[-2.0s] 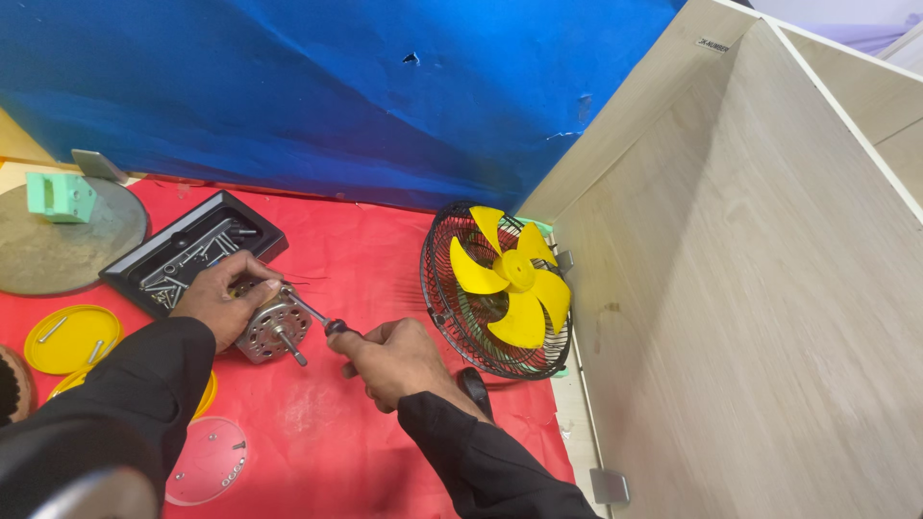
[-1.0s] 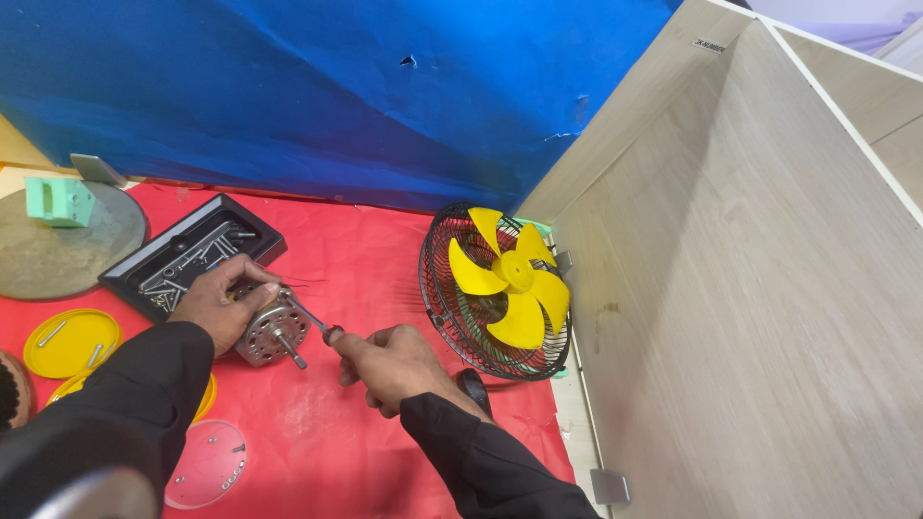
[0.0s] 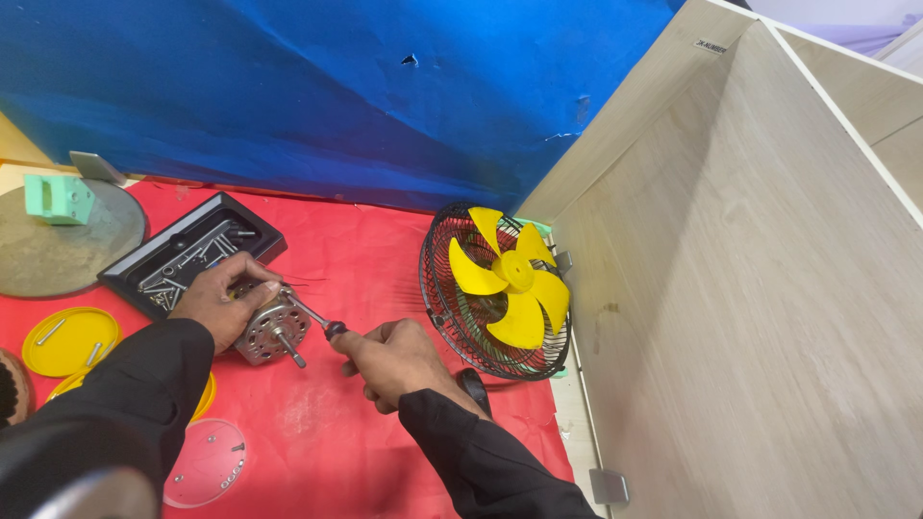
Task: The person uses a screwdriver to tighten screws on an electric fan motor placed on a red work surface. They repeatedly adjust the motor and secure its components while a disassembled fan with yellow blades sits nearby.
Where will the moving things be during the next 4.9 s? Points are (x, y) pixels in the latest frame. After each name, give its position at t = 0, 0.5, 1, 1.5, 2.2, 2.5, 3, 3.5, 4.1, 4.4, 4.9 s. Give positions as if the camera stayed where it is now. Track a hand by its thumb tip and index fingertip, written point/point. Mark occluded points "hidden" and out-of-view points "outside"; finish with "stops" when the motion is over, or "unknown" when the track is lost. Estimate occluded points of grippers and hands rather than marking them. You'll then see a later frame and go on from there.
right hand: (338, 334)/(358, 372) (341, 330)/(346, 364) (351, 334)/(349, 364) (346, 331)/(349, 364) (336, 333)/(349, 366) (337, 334)/(351, 363) (346, 330)/(341, 358) (330, 339)/(347, 358) (332, 337)/(351, 344) (335, 333)/(342, 361) (333, 352)/(347, 341)

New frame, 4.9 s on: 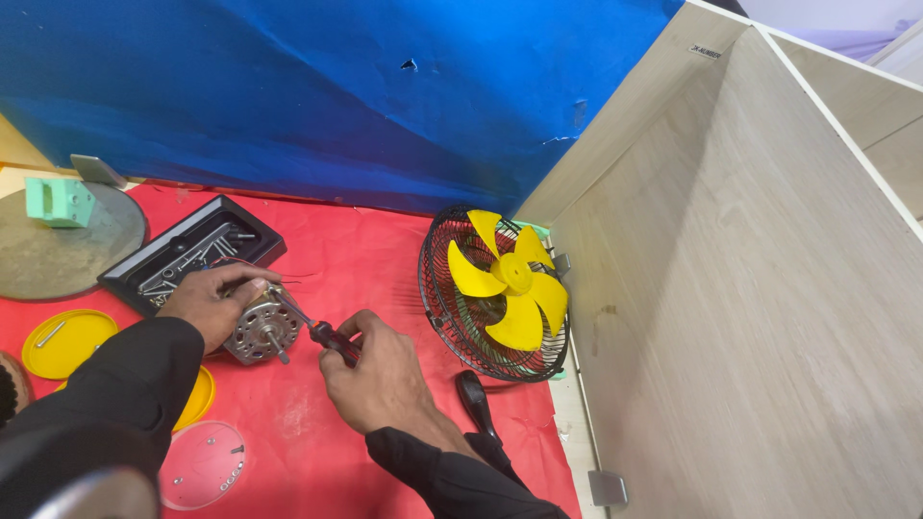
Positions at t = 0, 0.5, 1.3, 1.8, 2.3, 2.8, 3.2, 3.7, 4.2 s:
metal electric fan motor with wires: (261, 323) (263, 317) (261, 318) (263, 322) (261, 322) (262, 327) (264, 332) (287, 332) (281, 330)
screwdriver with dark red and black handle: (323, 334) (318, 324) (314, 329) (315, 335) (315, 339) (344, 348) (378, 346) (370, 366) (374, 376)
left hand: (259, 287)/(274, 282) (285, 318)/(275, 279) (290, 324)/(286, 287) (290, 331)/(285, 288) (284, 332)/(281, 287) (281, 347)/(246, 302) (275, 355)/(246, 318) (287, 368)/(274, 304) (289, 360)/(281, 301)
right hand: (330, 354)/(345, 342) (326, 344)/(339, 338) (316, 339)/(328, 363) (317, 337)/(326, 369) (317, 334)/(313, 363) (363, 354)/(347, 371) (379, 370)/(390, 356) (375, 398)/(390, 371) (381, 409)/(391, 379)

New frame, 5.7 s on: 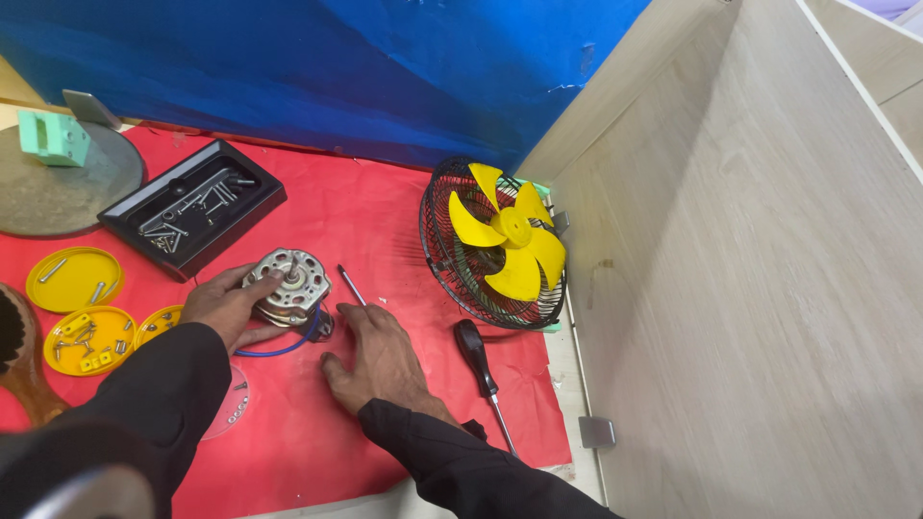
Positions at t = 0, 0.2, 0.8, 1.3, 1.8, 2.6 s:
metal electric fan motor with wires: (288, 287) (292, 288) (296, 290) (302, 295) (303, 294) (314, 300)
left hand: (279, 277)/(274, 266) (278, 282)/(264, 278) (282, 287)/(272, 282) (287, 293)/(277, 273) (288, 280)/(288, 249) (291, 284)/(307, 248)
right hand: (331, 361)/(346, 310) (327, 358)/(340, 316) (330, 330)/(341, 308) (351, 330)/(355, 307) (356, 350)/(353, 340) (368, 288)/(368, 269)

